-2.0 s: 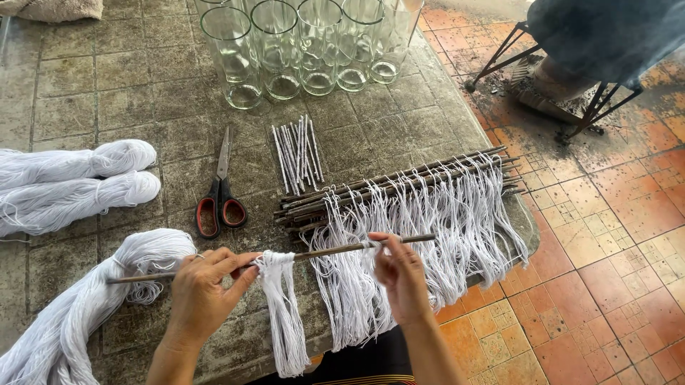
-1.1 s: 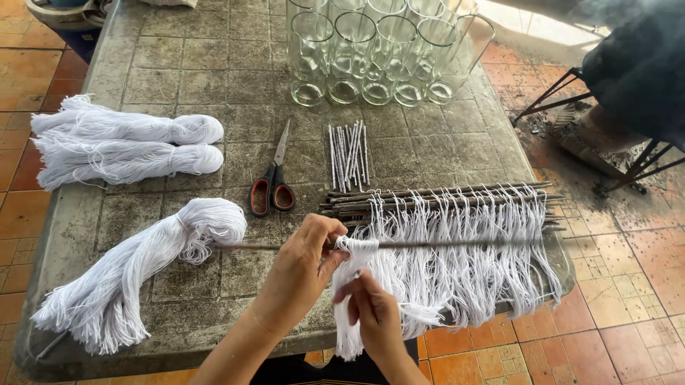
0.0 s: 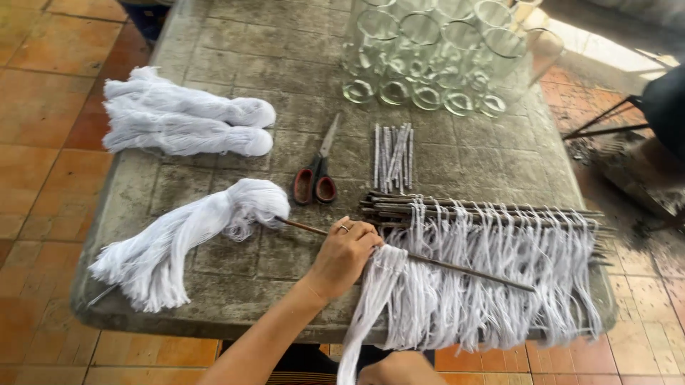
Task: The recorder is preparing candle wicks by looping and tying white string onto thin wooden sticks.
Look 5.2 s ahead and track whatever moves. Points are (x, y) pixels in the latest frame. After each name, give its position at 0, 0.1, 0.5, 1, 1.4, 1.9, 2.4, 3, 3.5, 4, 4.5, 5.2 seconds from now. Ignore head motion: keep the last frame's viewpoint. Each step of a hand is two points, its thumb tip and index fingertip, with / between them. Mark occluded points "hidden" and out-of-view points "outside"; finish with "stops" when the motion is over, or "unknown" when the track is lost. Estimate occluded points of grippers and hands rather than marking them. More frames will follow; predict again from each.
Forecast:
loose skein of white string: (187, 230) (187, 230) (186, 231) (179, 236) (180, 236) (173, 238) (172, 240) (176, 233) stops
single length of white string: hidden hidden hidden hidden hidden hidden (276, 241) (327, 263) (314, 275) (299, 273) (301, 276) (290, 266)
left hand: (369, 244)/(377, 244) (359, 240)/(365, 239) (249, 219)/(249, 184) (241, 243)/(248, 224) (249, 255)/(252, 242) (247, 252)/(247, 239) (251, 250)/(251, 236) (308, 262)/(335, 249) (260, 276)/(260, 264) (262, 283)/(267, 277) (292, 283)/(283, 280) (275, 272)/(277, 266)
right hand: outside (369, 370)/(365, 368) (315, 265)/(320, 258) (315, 248)/(314, 236) (267, 247)/(273, 235) (271, 242)/(275, 237) (304, 247)/(300, 246) (339, 252)/(338, 244) (402, 243)/(412, 237) (304, 288)/(305, 272) (307, 283)/(313, 278) (295, 269)/(298, 263)

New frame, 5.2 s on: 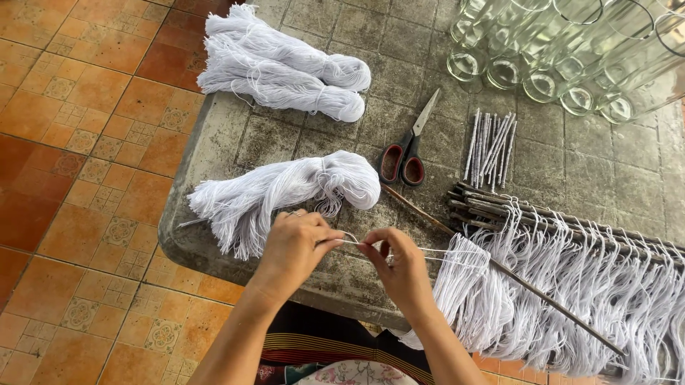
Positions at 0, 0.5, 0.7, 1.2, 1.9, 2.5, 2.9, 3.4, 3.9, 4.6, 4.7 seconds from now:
single length of white string: (356, 243) (349, 248) (356, 249) (382, 243) (413, 238) (378, 245) (359, 257) (363, 252) (405, 252) (392, 249) (390, 250)
left hand: (339, 245)/(342, 239) (324, 248)/(320, 241) (340, 247)/(332, 244) (378, 247)/(374, 234) (367, 259)/(380, 270) (370, 250)/(371, 242) (378, 273)/(384, 271) (390, 288)/(387, 292) (397, 251)/(392, 250) (387, 252)/(386, 253) (380, 246)/(382, 245)
right hand: (362, 247)/(366, 242) (349, 254)/(352, 246) (345, 255)/(345, 236) (375, 254)/(372, 245) (450, 229)/(447, 224) (380, 252)/(375, 238) (379, 268)/(374, 261) (398, 257)/(401, 246) (408, 263)/(406, 260) (411, 244)/(408, 254) (403, 248)/(401, 256)

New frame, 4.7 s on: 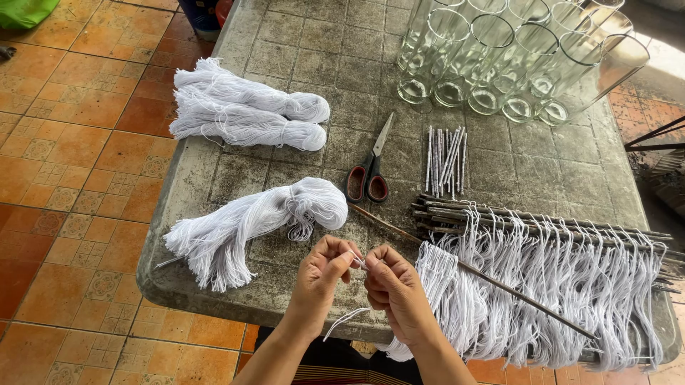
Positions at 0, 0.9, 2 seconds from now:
single length of white string: (361, 263) (350, 268) (320, 281)
left hand: (350, 260)/(352, 260) (349, 268)/(343, 256) (314, 288)/(307, 272)
right hand: (373, 260)/(373, 268) (358, 268)/(349, 262) (325, 282)/(323, 277)

